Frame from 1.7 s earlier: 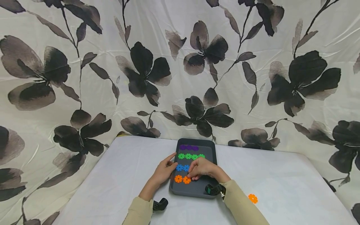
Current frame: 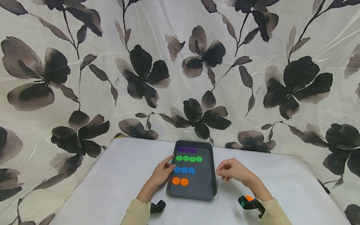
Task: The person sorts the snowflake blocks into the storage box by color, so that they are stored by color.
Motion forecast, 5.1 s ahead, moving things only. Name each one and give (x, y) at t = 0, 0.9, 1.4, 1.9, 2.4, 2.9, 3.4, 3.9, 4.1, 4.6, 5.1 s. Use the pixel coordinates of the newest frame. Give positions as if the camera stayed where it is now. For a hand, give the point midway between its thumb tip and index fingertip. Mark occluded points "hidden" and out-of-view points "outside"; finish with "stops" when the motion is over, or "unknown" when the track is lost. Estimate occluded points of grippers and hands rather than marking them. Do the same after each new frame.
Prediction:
orange snowflake block: (249, 199) (249, 199) (251, 200) (250, 198) (244, 198) (234, 189) (218, 179) (205, 172) (201, 171) (197, 169) (194, 174)
right hand: (211, 172) (244, 190) (244, 196) (243, 196) (237, 195) (226, 183) (212, 173) (199, 167) (195, 167) (190, 165) (188, 169)

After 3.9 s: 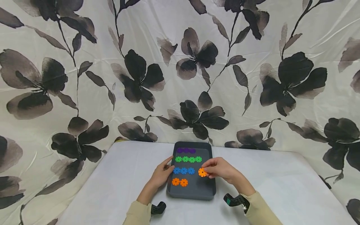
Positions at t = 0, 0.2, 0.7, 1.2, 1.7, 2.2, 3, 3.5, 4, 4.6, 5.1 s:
orange snowflake block: (203, 172) (199, 172) (195, 170) (193, 174) (192, 176) (193, 177) (193, 178) (193, 179) stops
right hand: (197, 168) (193, 167) (189, 166) (187, 169) (187, 171) (187, 171) (187, 173) (188, 174) stops

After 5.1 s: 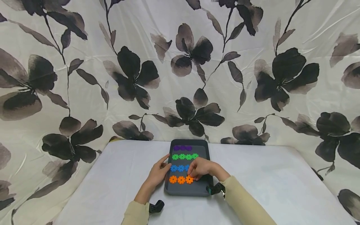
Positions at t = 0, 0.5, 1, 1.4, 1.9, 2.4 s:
right hand: (184, 174) (184, 175) (184, 175) (184, 175) (183, 172) (187, 163)

